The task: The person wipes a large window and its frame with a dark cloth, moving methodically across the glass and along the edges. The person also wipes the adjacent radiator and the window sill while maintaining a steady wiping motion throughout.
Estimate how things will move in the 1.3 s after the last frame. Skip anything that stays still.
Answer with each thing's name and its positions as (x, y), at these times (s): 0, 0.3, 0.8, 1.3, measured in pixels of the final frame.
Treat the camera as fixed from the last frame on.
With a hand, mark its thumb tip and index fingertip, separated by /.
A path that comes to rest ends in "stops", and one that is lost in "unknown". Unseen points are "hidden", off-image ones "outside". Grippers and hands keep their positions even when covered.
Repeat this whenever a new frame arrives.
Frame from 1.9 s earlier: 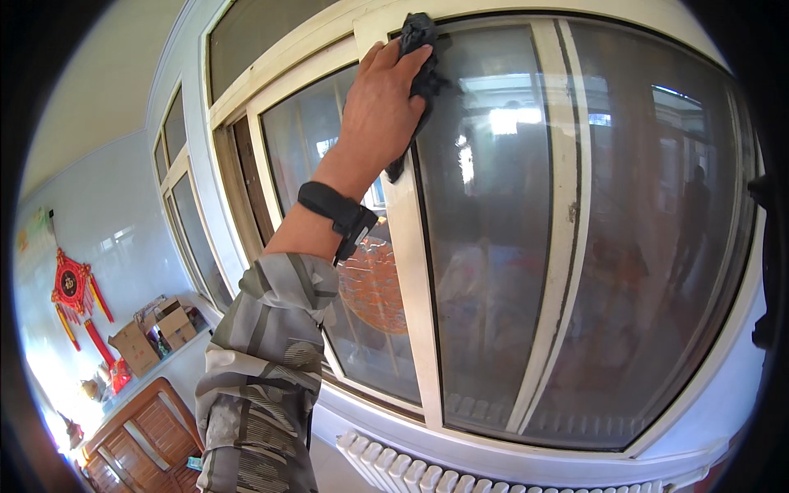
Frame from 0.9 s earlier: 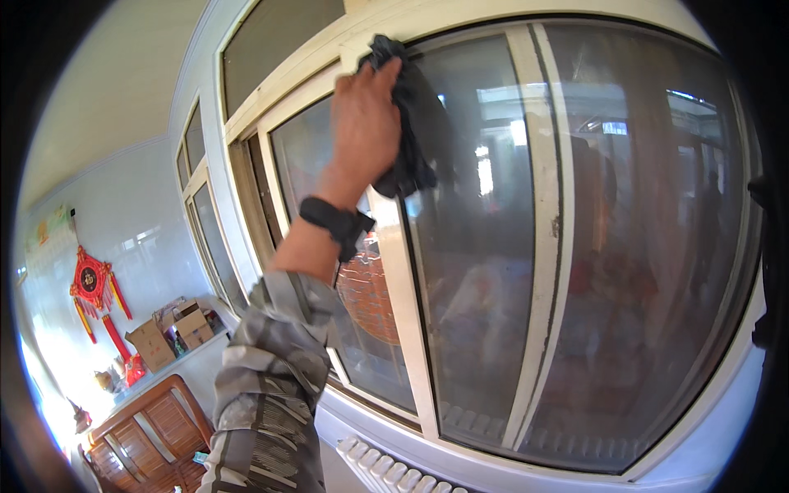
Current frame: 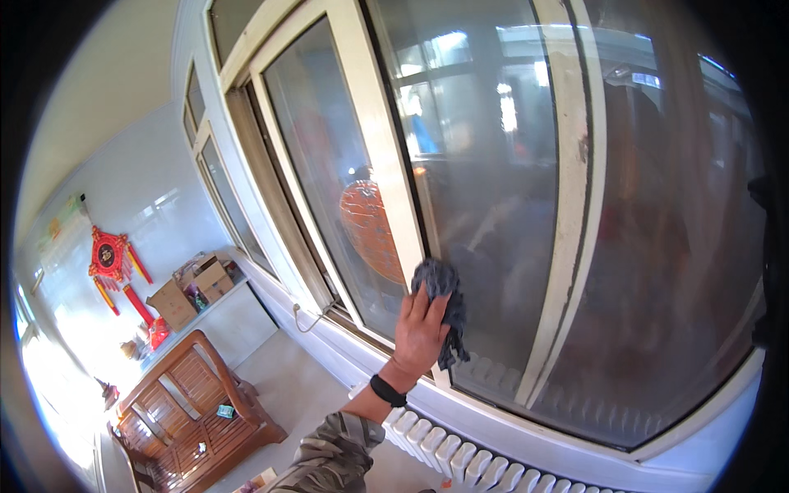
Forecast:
dark gray cloth: (441, 302) (458, 387) (531, 443) (679, 80)
left hand: (442, 325)/(448, 291) (455, 398)/(463, 375) (519, 437)/(536, 412) (457, 377)/(465, 354)
right hand: outside outside (547, 434)/(540, 411) (640, 76)/(685, 41)

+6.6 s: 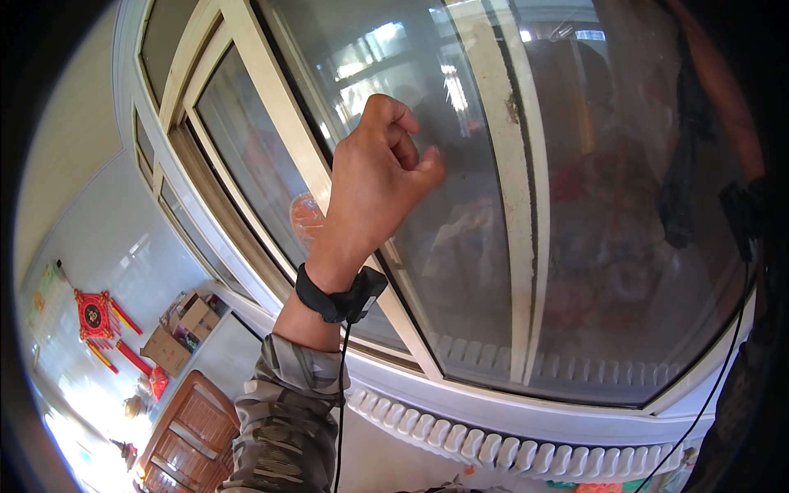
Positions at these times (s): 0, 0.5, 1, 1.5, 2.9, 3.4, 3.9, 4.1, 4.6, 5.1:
dark gray cloth: hidden hidden (683, 88) hidden hidden hidden (595, 85) (655, 12) (746, 225) (715, 293)
left hand: (424, 150)/(404, 130) (427, 152)/(404, 134) (415, 155)/(398, 145) (380, 350)/(377, 344) (447, 398)/(453, 398) (448, 407)/(454, 407) (464, 410)/(471, 410) (464, 414)/(471, 414) (450, 434)/(457, 435) (460, 448)/(463, 440)

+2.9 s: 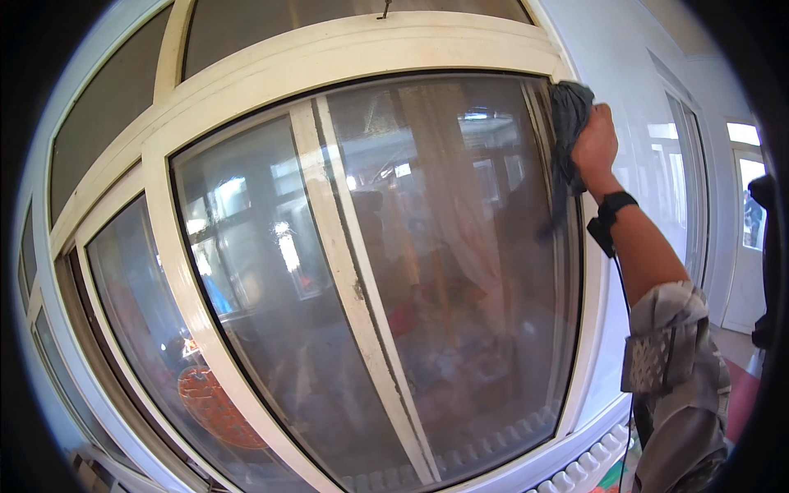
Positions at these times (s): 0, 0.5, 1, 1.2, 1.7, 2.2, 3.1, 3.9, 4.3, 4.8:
dark gray cloth: (568, 129) (538, 127) (427, 250) (471, 179) (563, 274) (560, 328) (431, 114) (336, 385) (335, 176) (409, 120)
right hand: (570, 109)/(569, 97) (520, 109)/(537, 85) (397, 303)/(362, 290) (475, 200)/(453, 169) (548, 294)/(557, 264) (550, 335)/(557, 306) (387, 97)/(384, 58) (316, 411)/(285, 413) (351, 204)/(319, 152) (408, 137)/(400, 80)

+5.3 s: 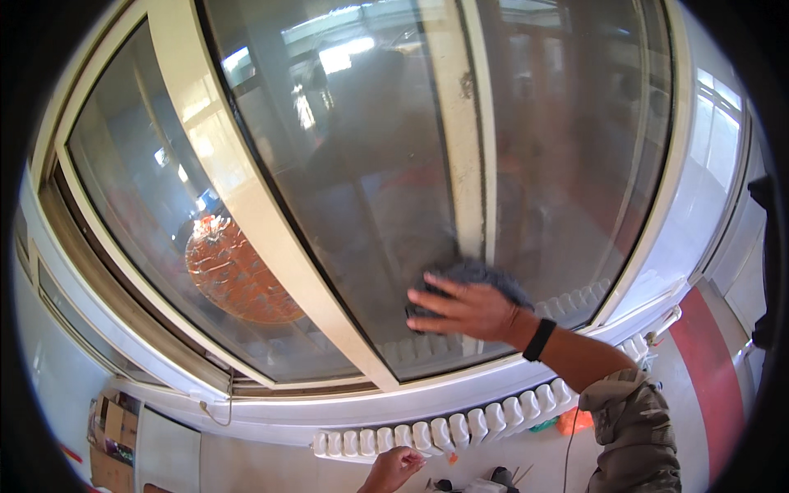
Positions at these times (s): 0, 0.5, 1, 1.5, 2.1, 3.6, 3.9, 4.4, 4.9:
dark gray cloth: (466, 286) (347, 190) (319, 217) (379, 339) (296, 213) (413, 392) (466, 385) (484, 381) (494, 373)
left hand: (421, 462)/(416, 457) (402, 471)/(396, 470) (383, 472)/(379, 469) (381, 480)/(378, 477) (386, 481)/(382, 477) outside (386, 492)/(384, 489) (392, 491)/(389, 488) (387, 476)/(388, 474)
right hand: (446, 307)/(407, 316) (362, 208)/(317, 184) (331, 231)/(295, 205) (376, 355)/(364, 320) (308, 233)/(293, 192) (419, 403)/(411, 383) (477, 391)/(469, 370) (481, 389)/(491, 365) (493, 383)/(494, 363)

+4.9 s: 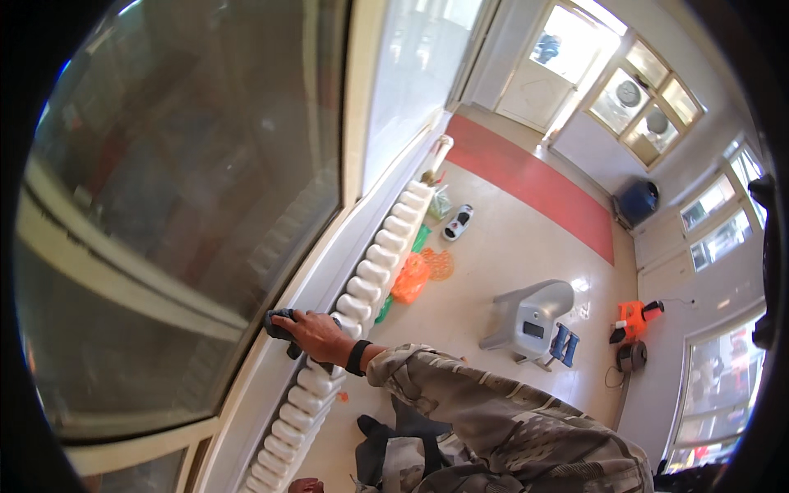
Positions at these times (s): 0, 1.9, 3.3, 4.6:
dark gray cloth: (284, 327) (305, 312) (342, 216) (325, 254)
left hand: (314, 481)/(313, 478) (302, 342)/(299, 324) (329, 413)/(320, 409) outside/(311, 489)
right hand: (292, 337)/(274, 318) (301, 276)/(291, 299) (343, 207)/(357, 191) (321, 251)/(332, 228)

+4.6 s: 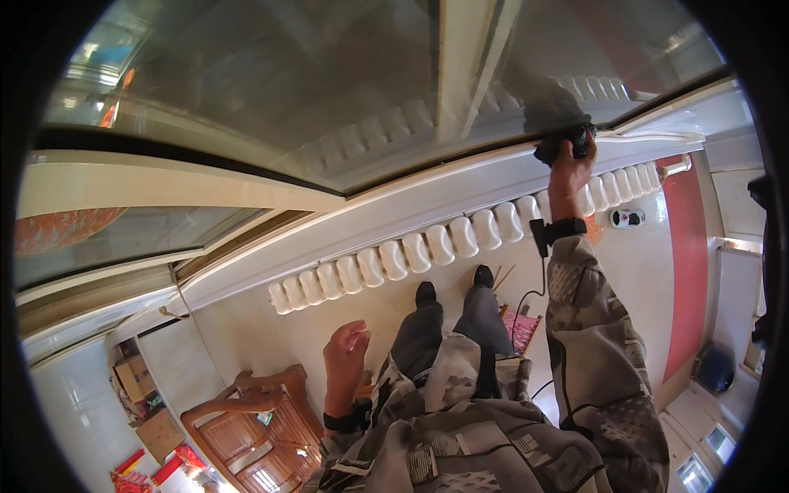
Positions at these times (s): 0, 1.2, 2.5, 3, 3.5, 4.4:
dark gray cloth: (563, 144) (566, 192) (538, 167) (438, 191) (433, 188) (254, 259)
left hand: (366, 333)/(361, 324) (383, 318)/(377, 307) (448, 263)/(444, 260) (447, 232)/(439, 198) (448, 213)/(444, 189) (263, 268)/(254, 254)
right hand: (565, 139)/(585, 132) (578, 193)/(576, 175) (528, 176)/(537, 149) (450, 215)/(441, 188) (544, 244)/(536, 229) (512, 265)/(507, 252)

